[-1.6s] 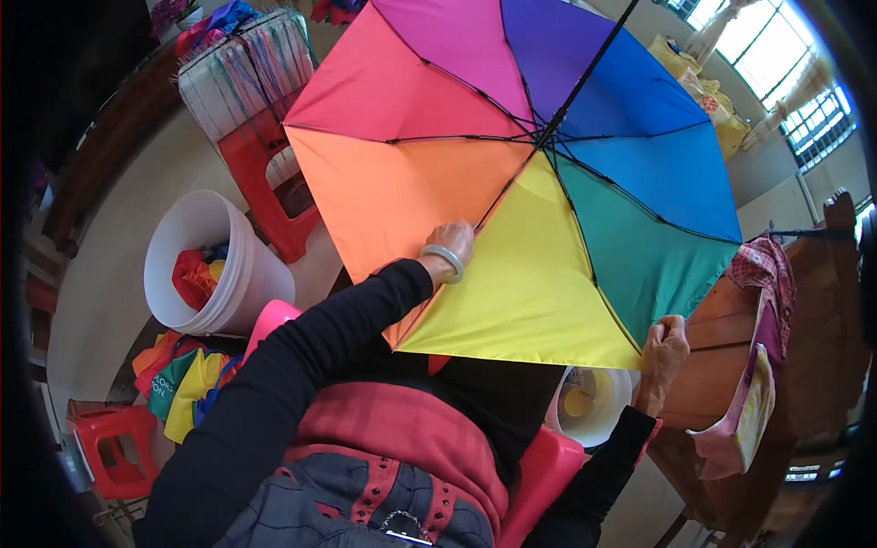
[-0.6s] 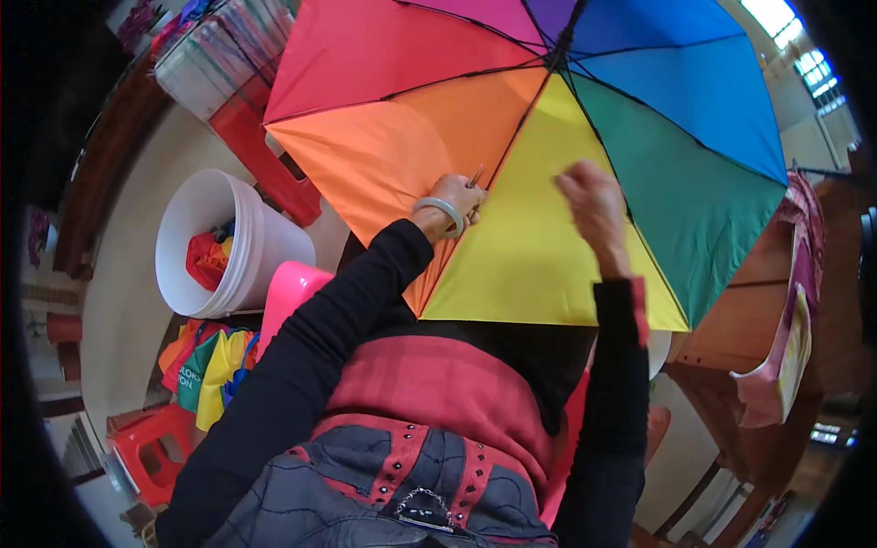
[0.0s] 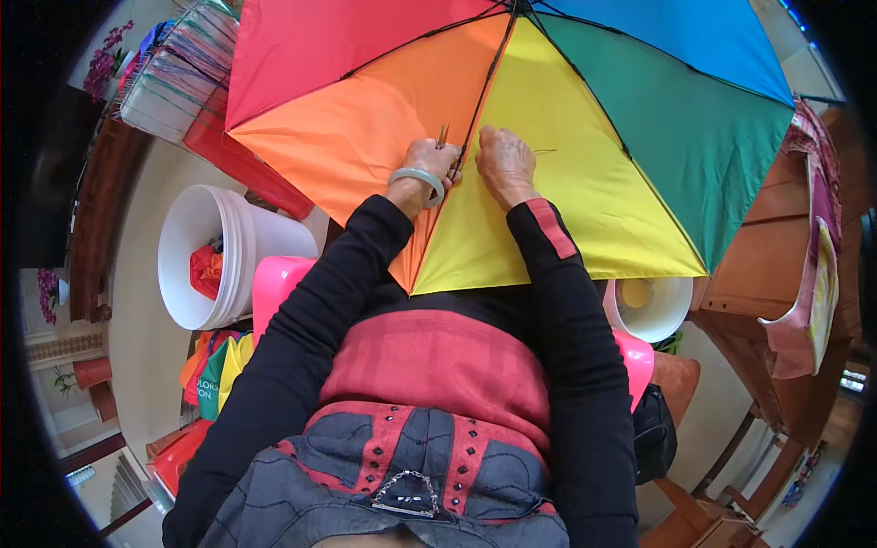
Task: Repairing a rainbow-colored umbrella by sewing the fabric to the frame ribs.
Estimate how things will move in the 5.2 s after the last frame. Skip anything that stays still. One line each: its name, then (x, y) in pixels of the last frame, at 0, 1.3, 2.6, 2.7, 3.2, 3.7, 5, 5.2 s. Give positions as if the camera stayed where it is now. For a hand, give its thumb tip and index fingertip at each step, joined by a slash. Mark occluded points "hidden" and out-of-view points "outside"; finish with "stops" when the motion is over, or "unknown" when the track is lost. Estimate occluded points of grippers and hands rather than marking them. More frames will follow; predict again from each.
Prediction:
blue-handled thread snips: (441, 141) (425, 147) (423, 160) (425, 162) (425, 160) (435, 145) (442, 143) (441, 142)
left hand: (456, 151)/(455, 163) (443, 146)/(442, 149) (439, 139)/(436, 144) (441, 140)/(434, 144) (446, 138)/(443, 145) (455, 144)/(454, 152) (463, 144)/(461, 155) (459, 143)/(461, 155)
right hand: (488, 143)/(491, 144) (481, 151)/(477, 155) (468, 150)/(464, 151) (468, 150)/(465, 152) (471, 149)/(467, 151) (495, 136)/(491, 139) (479, 146)/(484, 150) (478, 145)/(483, 148)

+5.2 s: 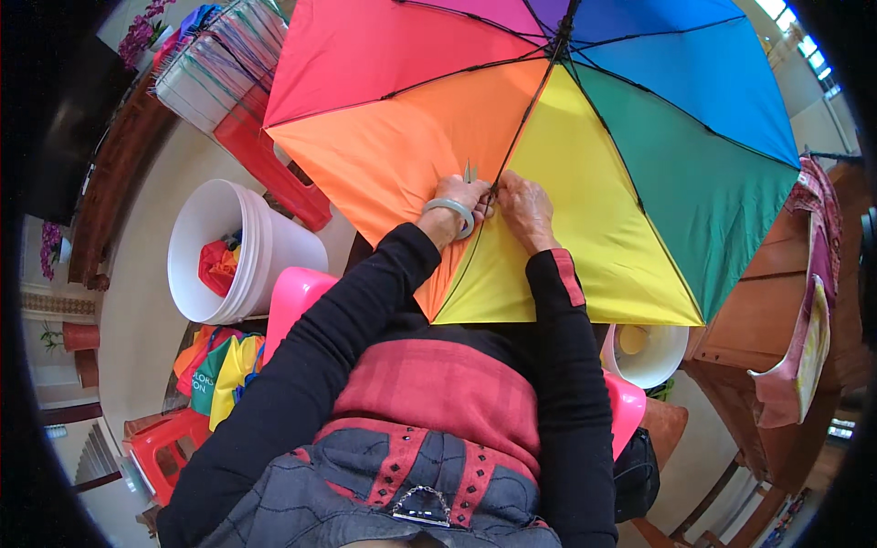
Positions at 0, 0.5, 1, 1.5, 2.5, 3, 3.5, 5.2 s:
blue-handled thread snips: (469, 178) (455, 182) (460, 181) (455, 182) (467, 178) (476, 177) (494, 154) (506, 150)
sewing needle with thread: (496, 186) (501, 198) (500, 200) (500, 199) (496, 191) (527, 186) (534, 141) (548, 138)
left hand: (485, 182)/(485, 193) (469, 180)/(475, 191) (475, 179)/(478, 190) (474, 177)/(478, 190) (487, 182)/(485, 191) (495, 194)/(486, 197) (496, 168)/(496, 164) (504, 163)/(497, 154)
right hand: (503, 186)/(507, 190) (511, 200)/(508, 207) (511, 203)/(506, 209) (510, 203)/(506, 209) (510, 186)/(505, 190) (548, 167)/(546, 171) (556, 113)/(550, 116) (581, 128)/(580, 132)

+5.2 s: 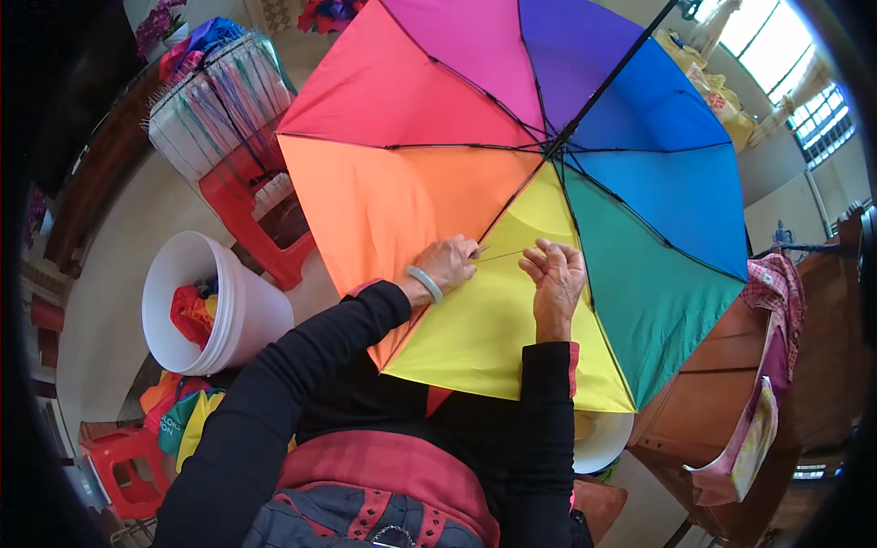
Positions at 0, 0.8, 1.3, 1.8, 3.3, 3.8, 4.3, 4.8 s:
blue-handled thread snips: (477, 251) (449, 227) (460, 231) (480, 250) (469, 268) (479, 234) (496, 194) (517, 195)
sewing needle with thread: (518, 252) (466, 253) (489, 256) (508, 262) (511, 274) (672, 336) (661, 308) (607, 236)
left hand: (472, 264)/(467, 253) (469, 244)/(464, 251) (469, 256)/(464, 261) (472, 258)/(468, 254) (459, 277)/(452, 271) (462, 253)/(455, 254) (487, 206)/(478, 210) (504, 214)/(497, 211)
right hand: (552, 245)/(550, 248) (465, 259)/(467, 253) (515, 242)/(510, 239) (544, 251)/(538, 245) (525, 257)/(524, 258) (694, 318)/(692, 314) (688, 298)/(684, 293) (613, 236)/(609, 237)

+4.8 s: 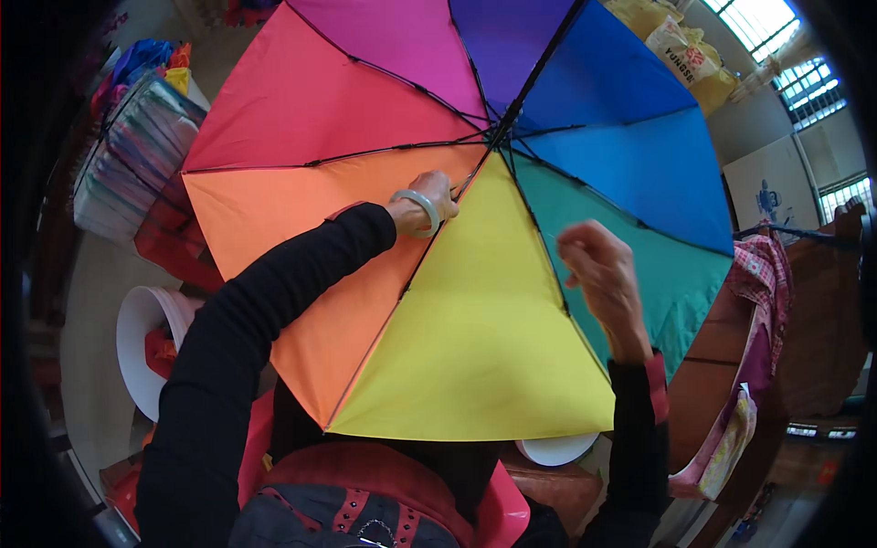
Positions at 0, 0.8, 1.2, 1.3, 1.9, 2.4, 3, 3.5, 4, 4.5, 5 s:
blue-handled thread snips: (456, 189) (448, 180) (444, 178) (444, 178) (439, 175) (442, 176) (448, 195) (444, 178) stops
sewing needle with thread: (559, 244) (463, 201) (459, 199) (461, 202) (463, 203) (464, 201) (481, 202) (474, 205) (463, 201) stops
left hand: (444, 212)/(435, 210) (447, 194)/(447, 192) (439, 192)/(438, 189) (434, 185)/(432, 184) (435, 187)/(431, 186) (437, 187)/(433, 184) (460, 212)/(446, 203) (452, 197)/(442, 199) (447, 188)/(446, 185) (435, 184)/(431, 183) (443, 187)/(438, 187)
right hand: (566, 244)/(562, 244) (471, 207)/(472, 207) (468, 199)/(468, 200) (472, 199)/(471, 199) (473, 199)/(471, 200) (472, 198)/(471, 200) (489, 198)/(495, 199) (485, 203)/(489, 209) (473, 203)/(475, 206) (471, 202)/(468, 205) (472, 203)/(468, 208)

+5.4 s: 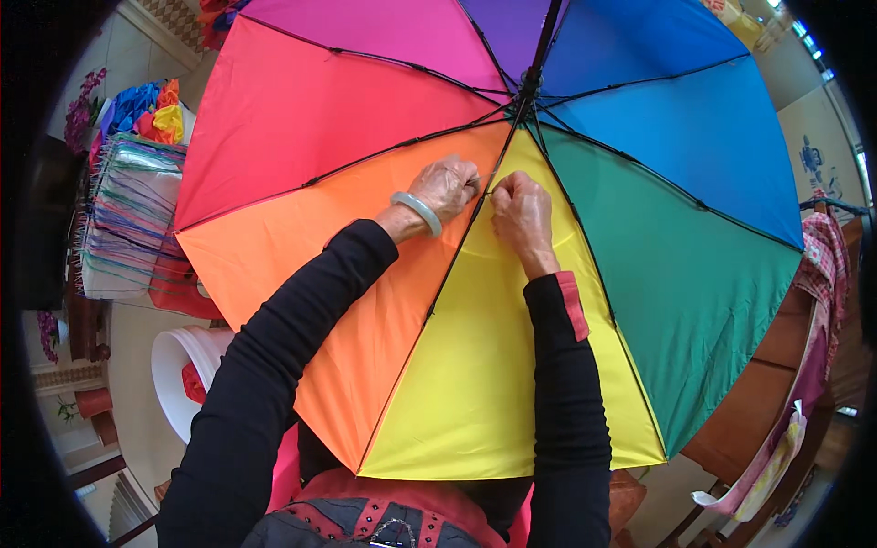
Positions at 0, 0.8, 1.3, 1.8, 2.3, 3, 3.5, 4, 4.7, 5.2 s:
blue-handled thread snips: (470, 177) (477, 180) (469, 172) (489, 177) (460, 158) (453, 163) (478, 218) (455, 216) (493, 175) (470, 157)
sewing needle with thread: (491, 192) (486, 192) (491, 195) (506, 187) (486, 193) (503, 192) (505, 192) (520, 189) (511, 178) (487, 194)
left hand: (472, 189)/(465, 187) (473, 188)/(467, 186) (481, 195)/(466, 187) (492, 199)/(484, 189) (482, 179)/(468, 186) (477, 185)/(467, 192) (473, 208)/(473, 201) (459, 211)/(460, 203) (493, 190)/(488, 190) (477, 187)/(462, 193)
right hand: (501, 190)/(500, 195) (493, 191)/(490, 194) (527, 174)/(525, 174) (531, 163)/(527, 165) (493, 200)/(495, 196) (508, 189)/(508, 191) (516, 186)/(516, 194) (538, 185)/(536, 192) (546, 164)/(541, 166) (498, 202)/(498, 197)

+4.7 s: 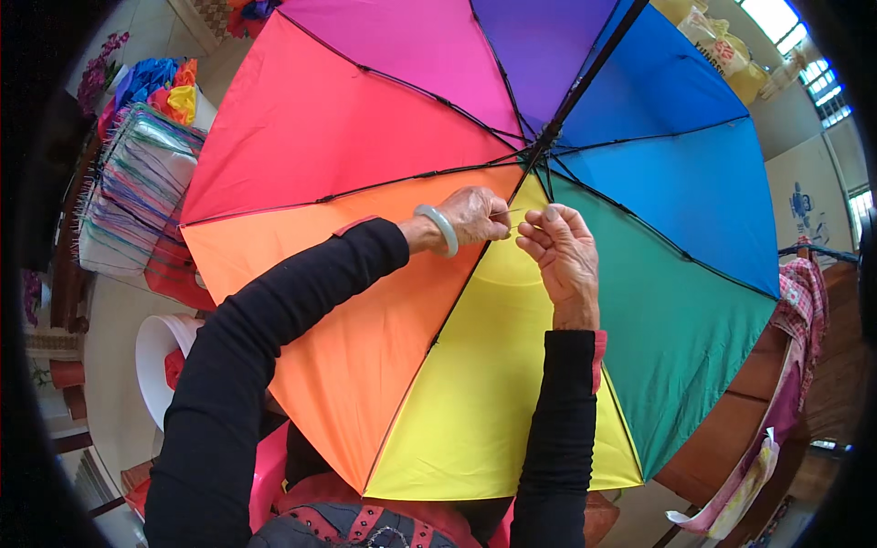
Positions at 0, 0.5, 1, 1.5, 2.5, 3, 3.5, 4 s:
blue-handled thread snips: (504, 214) (484, 194) (485, 198) (489, 199) (493, 208) (494, 206) hidden hidden
sewing needle with thread: (522, 219) (495, 231) (500, 221) (504, 228) (519, 235) (505, 233) stops
left hand: (502, 228)/(497, 227) (486, 222)/(471, 226) (488, 227)/(474, 231) (484, 227)/(470, 229) (488, 231)/(479, 231) (488, 230)/(480, 230) (492, 232)/(495, 229) (493, 227)/(503, 223)
right hand: (556, 211)/(551, 212) (505, 240)/(505, 235) (501, 228)/(503, 221) (538, 219)/(538, 216) (543, 220)/(532, 219) (508, 236)/(511, 235) stops

